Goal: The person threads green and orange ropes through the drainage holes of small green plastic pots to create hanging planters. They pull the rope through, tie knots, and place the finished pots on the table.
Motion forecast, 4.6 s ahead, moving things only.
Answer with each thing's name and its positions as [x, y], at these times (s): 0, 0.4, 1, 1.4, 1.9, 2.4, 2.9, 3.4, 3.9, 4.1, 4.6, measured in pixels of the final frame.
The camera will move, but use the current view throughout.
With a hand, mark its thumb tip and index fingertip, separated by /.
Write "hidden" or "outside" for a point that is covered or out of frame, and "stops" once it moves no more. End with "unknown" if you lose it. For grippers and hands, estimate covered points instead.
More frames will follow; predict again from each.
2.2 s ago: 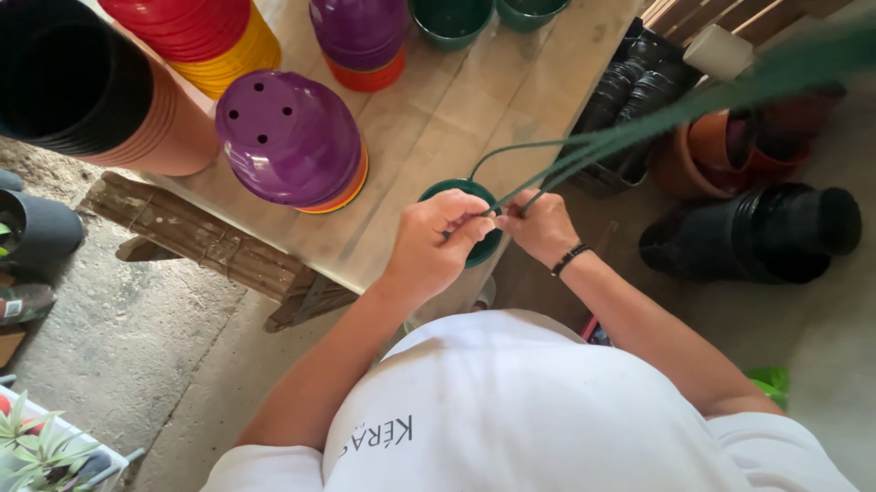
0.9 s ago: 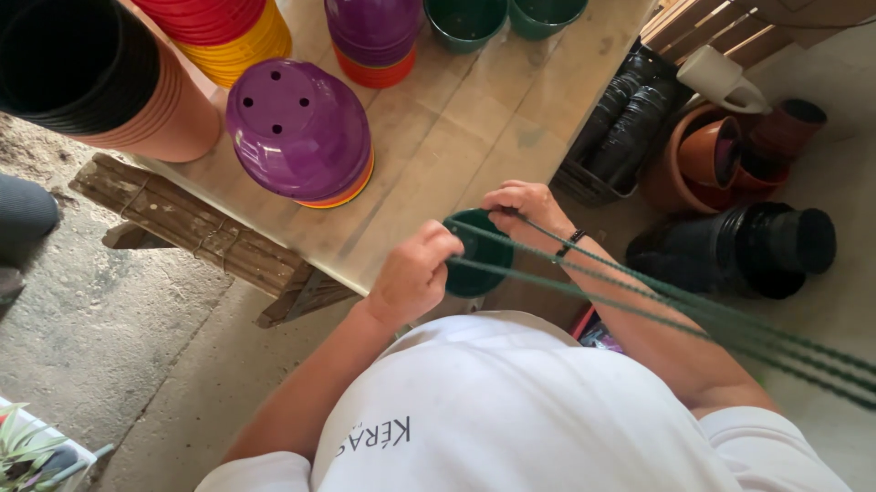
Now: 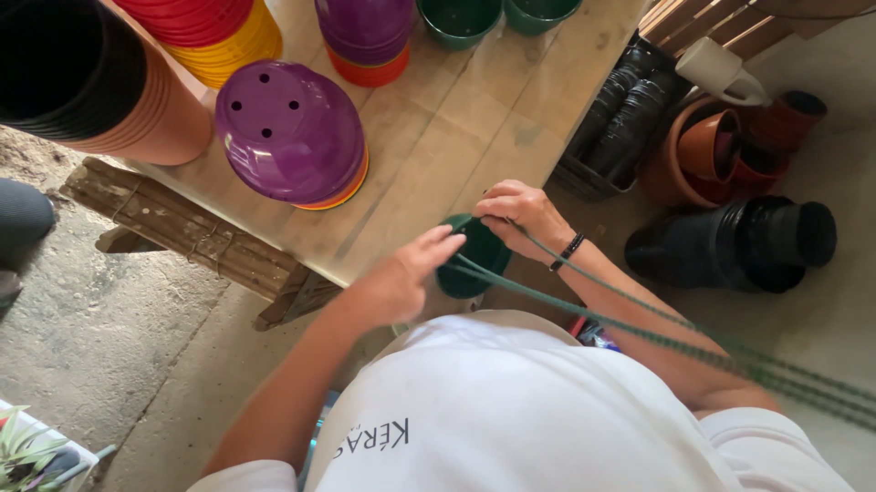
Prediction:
green three-strand pot hanger: [671, 335] [658, 368] [656, 358] [652, 351] [649, 348] [654, 347] [661, 356] [666, 338] [670, 332] [670, 329] [669, 323]
left hand: [415, 280]/[460, 233] [462, 237]/[463, 221] [453, 238]/[465, 223] [446, 251]/[479, 222] [449, 248]/[473, 225] [448, 246]/[478, 225] [452, 247]/[482, 228] stops
right hand: [480, 218]/[474, 215] [475, 225]/[469, 221] [499, 217]/[497, 213] [497, 225]/[495, 222] [493, 232]/[490, 228] [485, 231]/[485, 225] [483, 234]/[480, 229] [480, 232]/[487, 223] stops

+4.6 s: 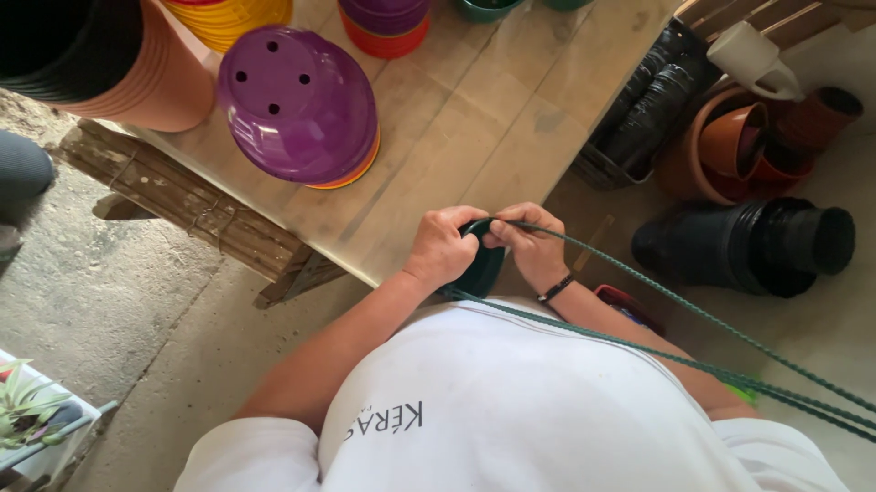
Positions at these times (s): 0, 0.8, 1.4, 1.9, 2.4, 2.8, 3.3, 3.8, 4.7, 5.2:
small green plastic pot: [472, 260] [465, 222] [468, 225] [492, 262] [490, 269] [490, 267] [488, 266] [490, 268] [492, 272] [489, 277]
green three-strand pot hanger: [684, 335] [515, 98] [539, 105] [682, 187] [699, 376] [697, 392] [695, 389] [702, 389] [700, 389] [701, 371]
left hand: [469, 236]/[492, 218] [436, 206]/[449, 172] [430, 217]/[436, 176] [453, 242]/[453, 224] [476, 242]/[499, 218] [475, 241]/[506, 212] [473, 243]/[504, 213] [479, 240]/[502, 217] [483, 241]/[500, 225] [481, 241]/[498, 230]
right hand: [495, 223]/[501, 217] [458, 269]/[460, 240] [527, 224]/[529, 228] [509, 224]/[513, 215] [514, 224]/[517, 218] [523, 230]/[528, 223] [518, 227]/[528, 226] [516, 228]/[524, 230] [517, 234]/[516, 237] [513, 232]/[510, 237]

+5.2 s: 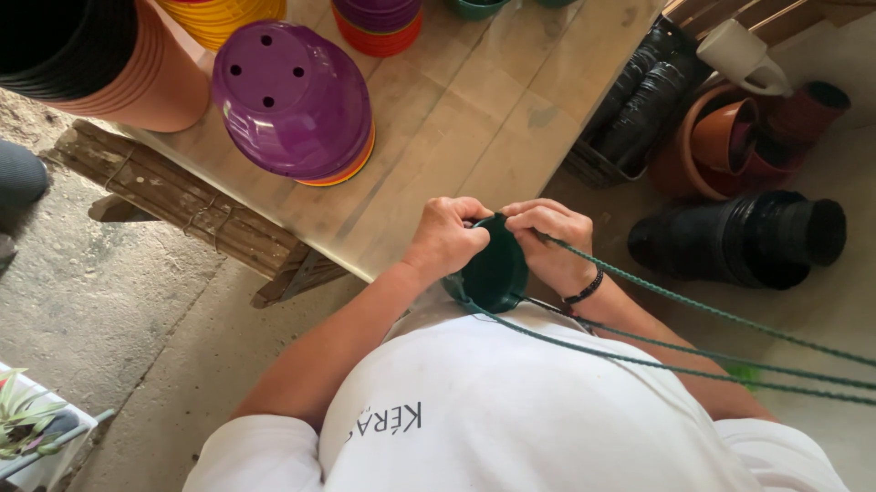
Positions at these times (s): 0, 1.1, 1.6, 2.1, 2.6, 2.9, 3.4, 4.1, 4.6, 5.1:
small green plastic pot: [487, 265] [509, 228] [639, 134] [676, 28] outside outside outside stops
green three-strand pot hanger: [698, 348] [787, 235] [875, 104] outside outside outside [453, 22] stops
small green plastic pot: [476, 5] [476, 5] [476, 5] [476, 5] [476, 5] [476, 5] [476, 5] [476, 77] [462, 119] [462, 119]
small green plastic pot: [553, 3] [553, 3] [553, 3] [553, 3] [553, 3] [553, 3] [553, 3] [529, 34] [580, 46] [565, 69]
left hand: [478, 232]/[495, 221] [479, 160]/[478, 157] [455, 179]/[447, 145] [454, 174]/[447, 142] [455, 172]/[447, 141] [454, 174]/[446, 142] [455, 179]/[445, 144] [454, 174]/[446, 141] [452, 175]/[437, 145] [449, 187]/[434, 157]
right hand: [510, 222]/[506, 225] [554, 224]/[554, 204] [689, 145]/[688, 129] [725, 32]/[727, 19] outside outside [636, 7]/outside [539, 73]/[524, 68] [576, 62]/[577, 43] [605, 66]/[618, 46]

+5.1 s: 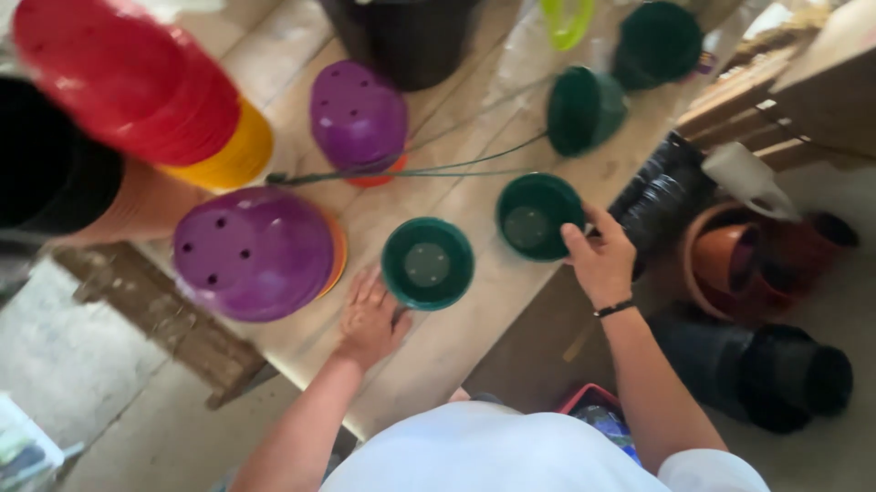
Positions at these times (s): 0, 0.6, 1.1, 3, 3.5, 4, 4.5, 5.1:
small green plastic pot: [539, 216] [516, 224] stops
orange three-strand pot hanger: hidden hidden hidden hidden hidden hidden [570, 261] [572, 284]
orange three-strand pot hanger: hidden hidden hidden hidden hidden hidden [603, 359] [610, 377]
left hand: [413, 316]/[403, 284] [408, 318]/[399, 281] [398, 321]/[394, 289] [397, 318]/[393, 292] [395, 315]/[396, 290] [359, 388]/[363, 350] [428, 428]/[432, 395] [382, 280]/[363, 247]
right hand: [570, 230]/[585, 212] [555, 256]/[571, 232] [526, 147]/[527, 125] outside unknown

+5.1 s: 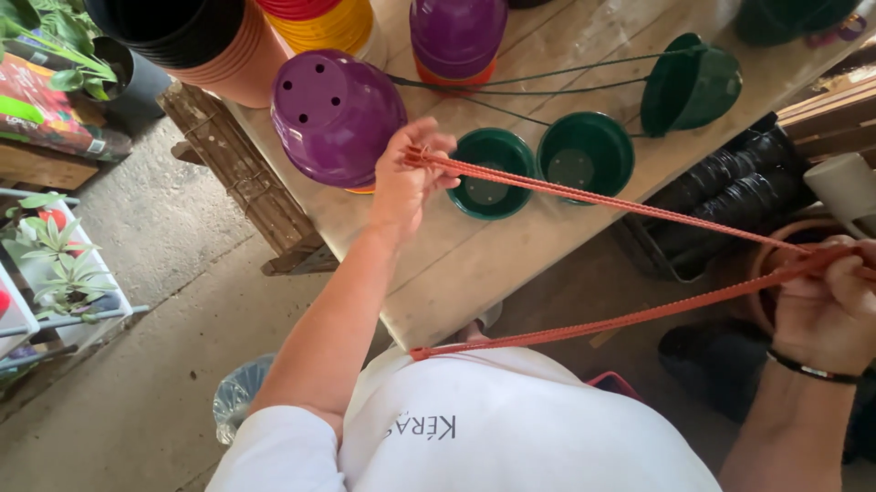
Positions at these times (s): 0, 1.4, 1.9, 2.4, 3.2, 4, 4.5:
orange three-strand pot hanger: [630, 206] [413, 230] [366, 241] [380, 241] [373, 233] stops
orange three-strand pot hanger: [643, 316] [435, 286] [384, 294] stops
left hand: [442, 166]/[432, 129] [299, 233]/[302, 231] [283, 227]/[287, 229] [268, 229]/[269, 227] [289, 208]/[293, 206] [280, 213]/[281, 208] [283, 215]/[289, 215]
right hand: [841, 251]/[856, 248] [551, 274]/[568, 256] [499, 263]/[493, 241] [425, 254]/[425, 248] [412, 248]/[409, 245] [414, 247]/[411, 242] [408, 244]/[405, 238]

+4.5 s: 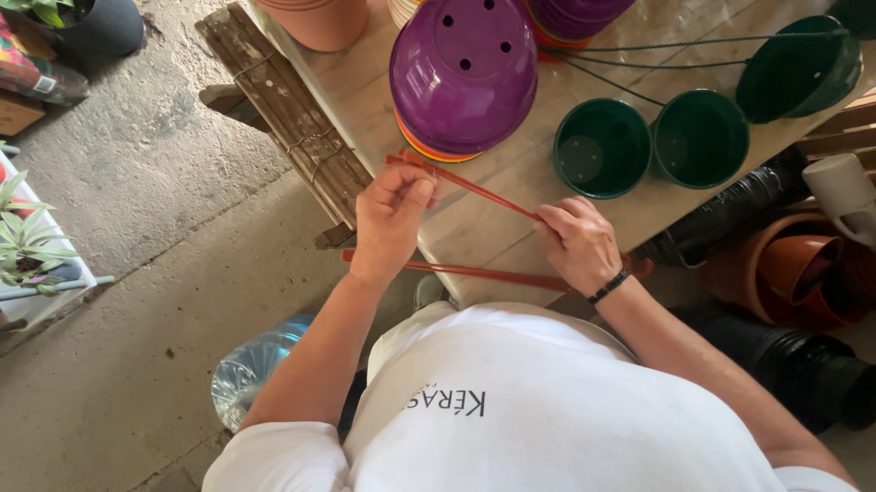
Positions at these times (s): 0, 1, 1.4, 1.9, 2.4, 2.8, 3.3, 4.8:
orange three-strand pot hanger: [517, 208] [483, 190] [490, 189] [499, 196] [515, 199] [526, 203] [563, 210] [832, 312]
left hand: [428, 180]/[434, 179] [423, 181]/[428, 181] [427, 188]/[426, 183] [404, 168]/[409, 165] [293, 160]/[293, 117] [439, 199]/[457, 156] [453, 155]/[459, 148] [615, 238]/[629, 211]
right hand: [538, 220]/[536, 214] [439, 172]/[419, 164] [446, 161]/[441, 159] [449, 176]/[442, 168] [471, 181]/[467, 175] [471, 187]/[463, 174] [658, 258]/[660, 254] [744, 296]/[752, 278]

